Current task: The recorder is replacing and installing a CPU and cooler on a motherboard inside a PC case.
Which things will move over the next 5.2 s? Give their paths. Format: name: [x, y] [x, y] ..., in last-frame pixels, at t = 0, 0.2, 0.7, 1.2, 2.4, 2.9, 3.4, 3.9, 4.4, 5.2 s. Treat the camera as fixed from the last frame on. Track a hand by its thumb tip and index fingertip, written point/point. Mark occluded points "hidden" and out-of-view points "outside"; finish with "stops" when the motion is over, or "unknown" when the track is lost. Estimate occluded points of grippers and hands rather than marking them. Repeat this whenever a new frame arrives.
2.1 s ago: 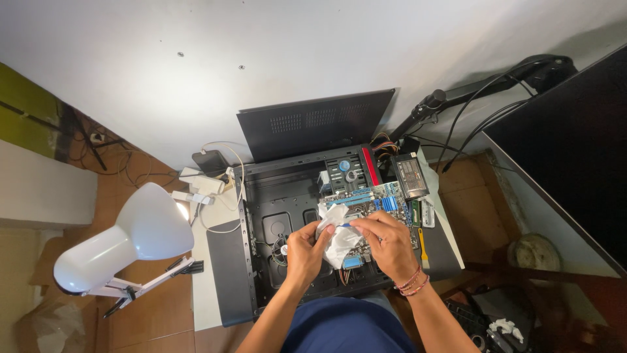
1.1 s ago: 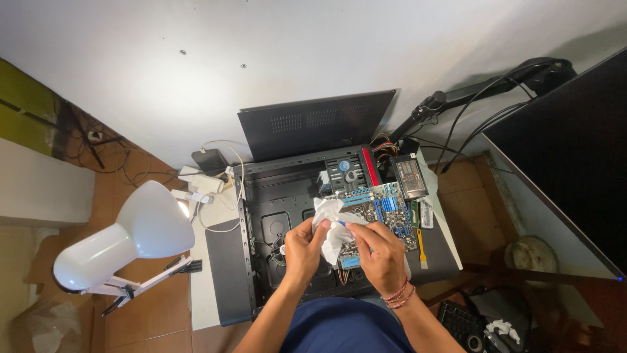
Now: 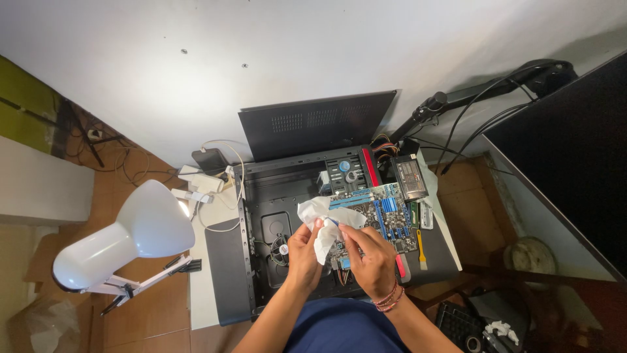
white tissue: [326, 224] [326, 224] [328, 222] [333, 222] [339, 230] [347, 234] [352, 251] [374, 272] [391, 271] [397, 221]
small blue spatula: [335, 223] [336, 222] [347, 221] [344, 227] [360, 228] [356, 234] [360, 247] [380, 264] [407, 262] [447, 219]
left hand: [318, 221]/[328, 216] [319, 221]/[327, 216] [324, 223]/[329, 218] [332, 228]/[327, 217] [335, 237]/[339, 232] [339, 241]/[338, 234] [345, 252]/[348, 251] [369, 269]/[373, 262] [388, 267]/[391, 262] [394, 226]/[392, 217]
right hand: [345, 235]/[342, 225] [348, 232]/[345, 222] [358, 228]/[351, 222] [353, 233]/[348, 226] [373, 230]/[364, 227] [364, 236]/[360, 233] [367, 245]/[361, 246] [387, 262]/[383, 261] [416, 258]/[410, 257] [457, 223]/[453, 218]

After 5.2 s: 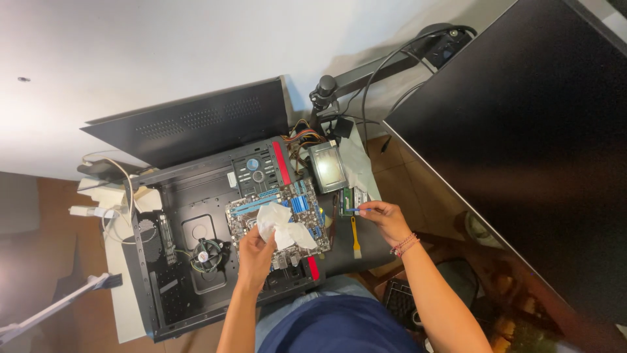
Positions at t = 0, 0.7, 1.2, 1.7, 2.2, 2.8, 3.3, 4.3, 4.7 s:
white tissue: [282, 227] [265, 217] [215, 233] [211, 234] [264, 228] [364, 207] [342, 216] [341, 222] [341, 222]
small blue spatula: [354, 210] [362, 215] [360, 230] [361, 224] hidden hidden hidden hidden hidden
CPU cooler fan: [206, 256] [206, 256] [206, 256] [206, 256] [206, 256] [206, 256] [206, 256] [208, 252] [197, 246]
left hand: [277, 233]/[278, 222] [265, 225]/[262, 214] [215, 241]/[212, 233] [211, 244]/[204, 235] [257, 237]/[255, 225] [292, 229]/[291, 220] [171, 251]/[175, 258] [208, 269]/[180, 253] [197, 259]/[174, 245]
right hand: [364, 213]/[361, 207] [364, 213]/[362, 212] [363, 228]/[362, 228] [363, 226]/[360, 219] [334, 218]/[338, 207] [370, 215]/[377, 201] [352, 219]/[356, 213] [341, 256]/[346, 251] [338, 256]/[343, 251]

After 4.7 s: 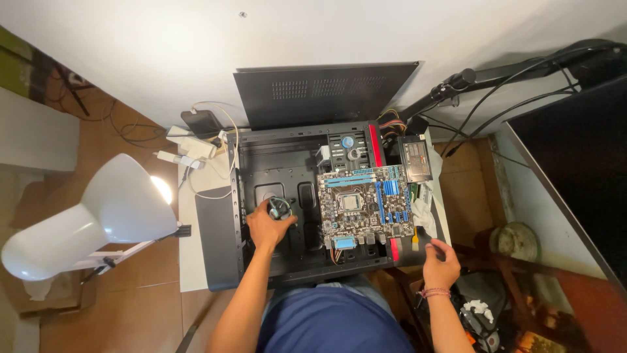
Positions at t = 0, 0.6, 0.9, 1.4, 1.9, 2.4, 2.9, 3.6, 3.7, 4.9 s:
CPU cooler fan: [277, 209] [303, 218] [310, 222] [316, 226] [317, 210] [356, 218] [394, 232] [421, 204] [419, 203] [392, 221]
left hand: [294, 220]/[271, 202] [307, 237]/[316, 203] [317, 239]/[316, 217] [328, 240]/[312, 228] [335, 221]/[306, 193] [345, 217]/[331, 204] [369, 245]/[363, 227] [351, 247]/[350, 243] [327, 239]/[327, 236] [320, 242]/[319, 233]
right hand: [429, 245]/[435, 241] [351, 226]/[352, 206] [342, 230]/[333, 208] [345, 232]/[340, 214] [358, 222]/[337, 200] [365, 243]/[368, 195] [407, 236]/[399, 207] [437, 208]/[427, 183] [436, 207]/[426, 181] [407, 230]/[405, 206]

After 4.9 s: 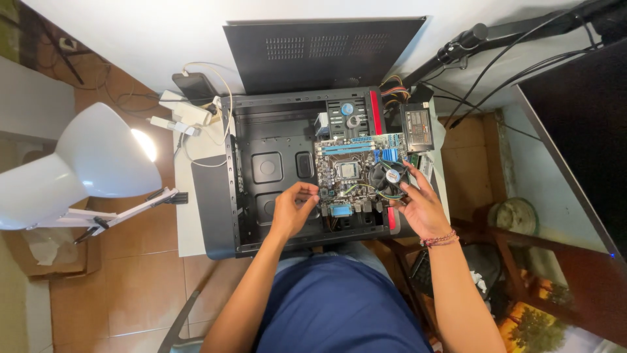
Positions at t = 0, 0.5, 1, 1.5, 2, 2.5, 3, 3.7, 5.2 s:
CPU cooler fan: [390, 177] [383, 178] [381, 191] [363, 164] [354, 162] [353, 166] stops
left hand: [316, 198]/[315, 190] [335, 197]/[333, 185] [326, 194]/[326, 189] [319, 166]/[318, 156] [313, 158]/[312, 151] [312, 161]/[311, 153] [309, 171]/[306, 154] [312, 161]/[311, 155] [314, 156]/[312, 153]
right hand: [404, 185]/[403, 163] [397, 185]/[398, 162] [391, 202]/[399, 180] [371, 174]/[384, 153] [362, 172]/[375, 152] [361, 176]/[373, 156] stops

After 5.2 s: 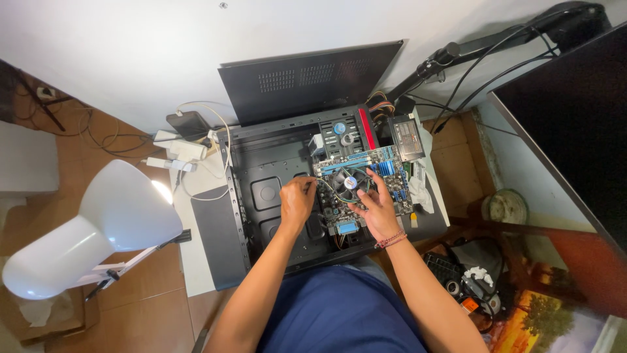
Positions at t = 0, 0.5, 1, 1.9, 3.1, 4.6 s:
CPU cooler fan: [350, 183] [349, 183] [354, 181] [360, 187] [365, 181] [363, 183]
left hand: [315, 182]/[313, 178] [316, 182]/[314, 178] [321, 180]/[319, 177] [372, 215]/[361, 163] [389, 198]/[366, 156] [384, 193]/[358, 155]
right hand: [360, 193]/[367, 171] [360, 192]/[367, 170] [364, 189]/[369, 168] [361, 198]/[364, 171] [389, 188]/[379, 185] [384, 185]/[376, 182]

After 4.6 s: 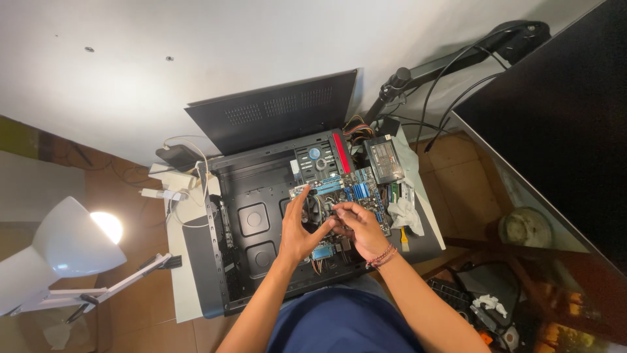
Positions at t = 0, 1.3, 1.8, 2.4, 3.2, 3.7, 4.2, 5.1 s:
CPU cooler fan: [317, 212] [325, 210] [325, 207] [327, 204] [328, 202] [329, 203] [328, 205] [327, 208]
left hand: [334, 222]/[307, 185] [344, 219]/[318, 186] [342, 221]/[321, 183] [341, 217]/[326, 179] [340, 219]/[324, 178] [341, 220]/[326, 178] [340, 222]/[327, 181] [339, 226]/[327, 185]
right hand: [341, 213]/[335, 210] [350, 212]/[343, 210] [370, 191]/[381, 179] [359, 189]/[367, 193] [358, 188]/[362, 189] [358, 187]/[362, 188] [358, 189]/[355, 185] [357, 192]/[349, 187]

